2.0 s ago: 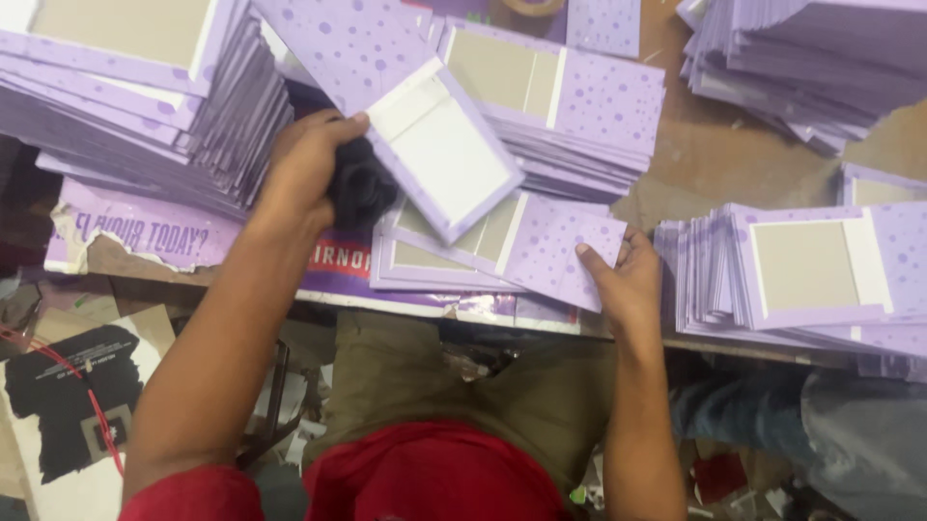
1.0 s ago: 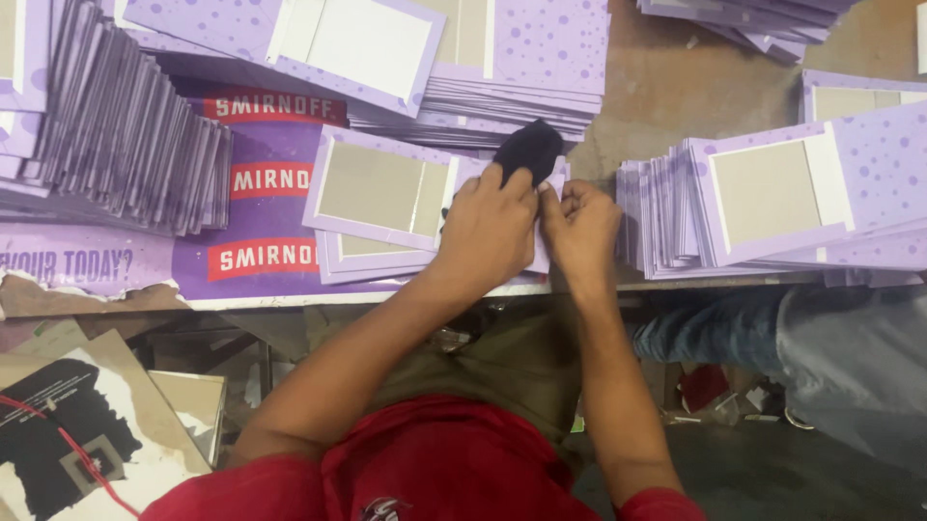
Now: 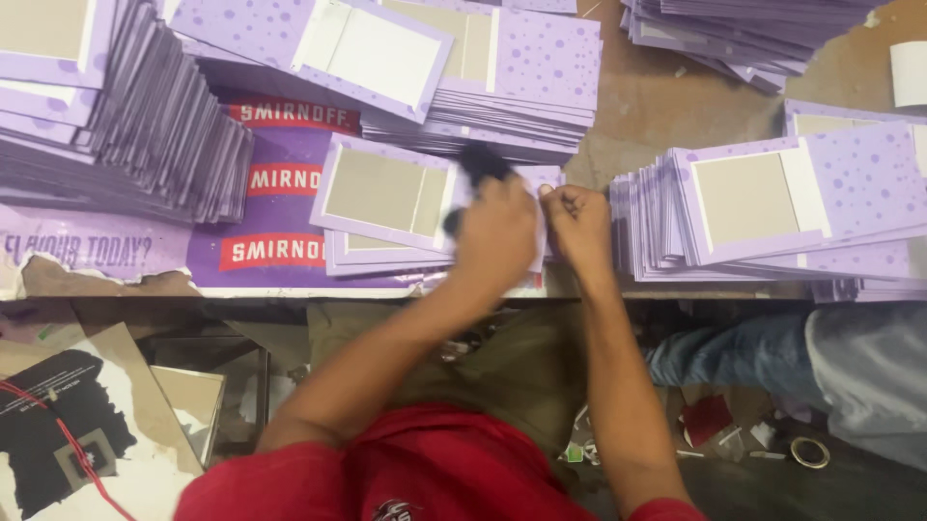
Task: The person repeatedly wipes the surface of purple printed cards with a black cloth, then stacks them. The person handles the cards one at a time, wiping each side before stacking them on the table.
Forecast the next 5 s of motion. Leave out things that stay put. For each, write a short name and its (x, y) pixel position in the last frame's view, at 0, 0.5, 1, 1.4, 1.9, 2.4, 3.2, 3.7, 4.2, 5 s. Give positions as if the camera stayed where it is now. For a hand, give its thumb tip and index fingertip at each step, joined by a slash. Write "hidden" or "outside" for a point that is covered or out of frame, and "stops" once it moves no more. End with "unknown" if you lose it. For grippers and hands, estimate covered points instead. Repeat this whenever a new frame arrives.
black cloth: (481, 171) (377, 310) (477, 272) (454, 164) (518, 169) (424, 156) (487, 163) (493, 197) (400, 171) (250, 240)
purple card with grey panel: (435, 200) (450, 237) (432, 203) (449, 199) (433, 188) (441, 206) (439, 185) (454, 190) stops
left hand: (514, 222)/(511, 200) (374, 277)/(369, 274) (500, 267)/(492, 238) (452, 193)/(456, 177) (522, 211)/(518, 192) (476, 200)/(465, 188) (536, 196)/(527, 178) (527, 251)/(522, 238) (438, 201)/(430, 189) (385, 182)/(340, 160)
right hand: (545, 190)/(541, 205) (569, 220)/(565, 209) (549, 246)/(566, 193) (546, 235)/(583, 190) (544, 231)/(557, 194) (545, 231)/(550, 208) (552, 202)/(546, 208) (572, 204)/(565, 206) (563, 198)/(559, 204) (539, 216)/(558, 206)

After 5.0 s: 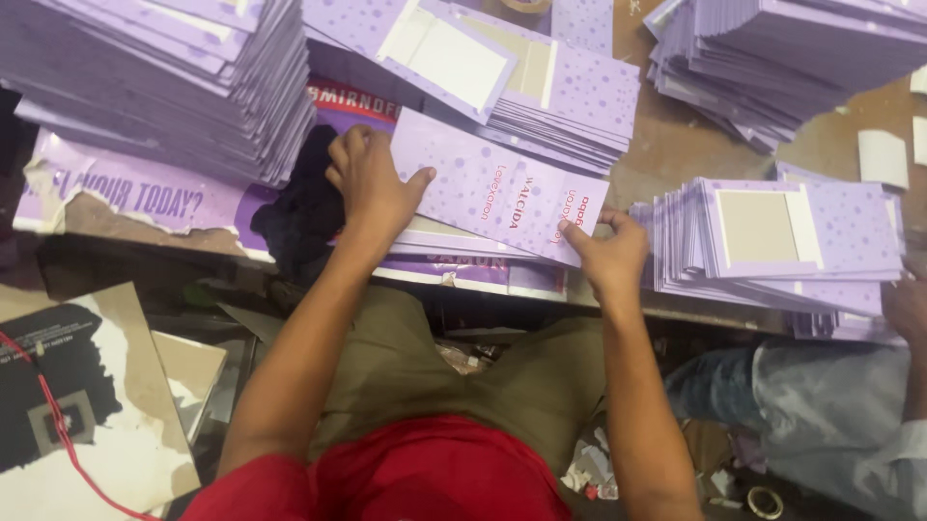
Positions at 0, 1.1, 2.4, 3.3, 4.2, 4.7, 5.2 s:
black cloth: (301, 210) (301, 210) (301, 210) (301, 210) (301, 210) (301, 210) (297, 166)
purple card with grey panel: (495, 188) (494, 203) (479, 186) (638, 182) (516, 72) (525, 89) (525, 89)
purple card with white panel: (394, 41) (394, 41) (394, 41) (413, 19) (476, 243) (503, 182) (484, 203)
left hand: (430, 174)/(391, 147) (402, 214)/(404, 197) (507, 229)/(514, 198) (458, 78)/(466, 89) (484, 350)/(493, 360) (523, 275)/(518, 271) (324, 212)/(308, 172)
right hand: (566, 224)/(581, 217) (596, 232)/(601, 222) (523, 229)/(540, 186) (698, 222)/(726, 197) (580, 103)/(618, 79) (566, 229)/(576, 207) (557, 239)/(608, 202)

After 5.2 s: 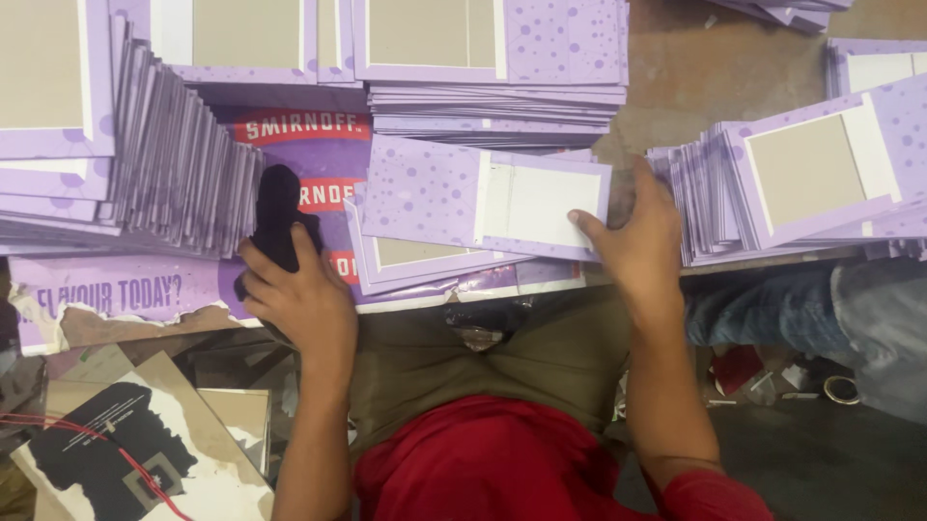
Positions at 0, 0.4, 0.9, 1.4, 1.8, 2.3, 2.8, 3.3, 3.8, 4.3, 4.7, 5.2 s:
black cloth: (281, 224) (335, 368) (395, 336) (364, 373) (438, 352) (475, 304) (455, 285) (449, 290) (452, 288) (451, 282) (451, 275) (456, 283)
purple card with white panel: (485, 198) (484, 208) (491, 211) (491, 211) (491, 211) (491, 211) (495, 208) (496, 210) (495, 209) (496, 215) (495, 207) (495, 216)
left hand: (325, 257)/(294, 227) (310, 348)/(278, 332) (346, 301)/(338, 277) (253, 311)/(292, 313) (438, 324)/(427, 283) (490, 296)/(485, 241) (511, 189)/(509, 183) (500, 210)/(501, 204) (500, 206)/(505, 195) (496, 197)/(502, 190) (507, 187)/(517, 179) (513, 184)/(520, 180)
right hand: (574, 223)/(628, 163) (542, 253)/(569, 185) (413, 366)/(407, 327) (450, 333)/(451, 332) (486, 306)/(513, 318) (520, 246)/(528, 201) (508, 237)/(546, 177) stops

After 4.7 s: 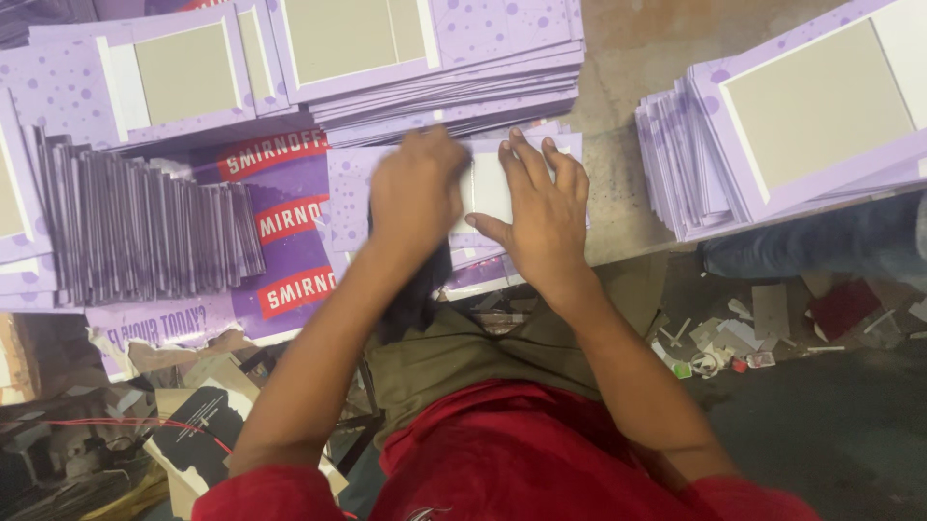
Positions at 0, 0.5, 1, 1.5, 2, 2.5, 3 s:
black cloth: (420, 275) (429, 281) (438, 272) (454, 264) (424, 274) (361, 271) (397, 259)
left hand: (453, 178)/(461, 167) (462, 172)/(468, 165) (470, 164)/(478, 156) (476, 154)/(475, 147) (467, 180)/(472, 174) (368, 208)/(380, 190) (383, 189)/(386, 178)

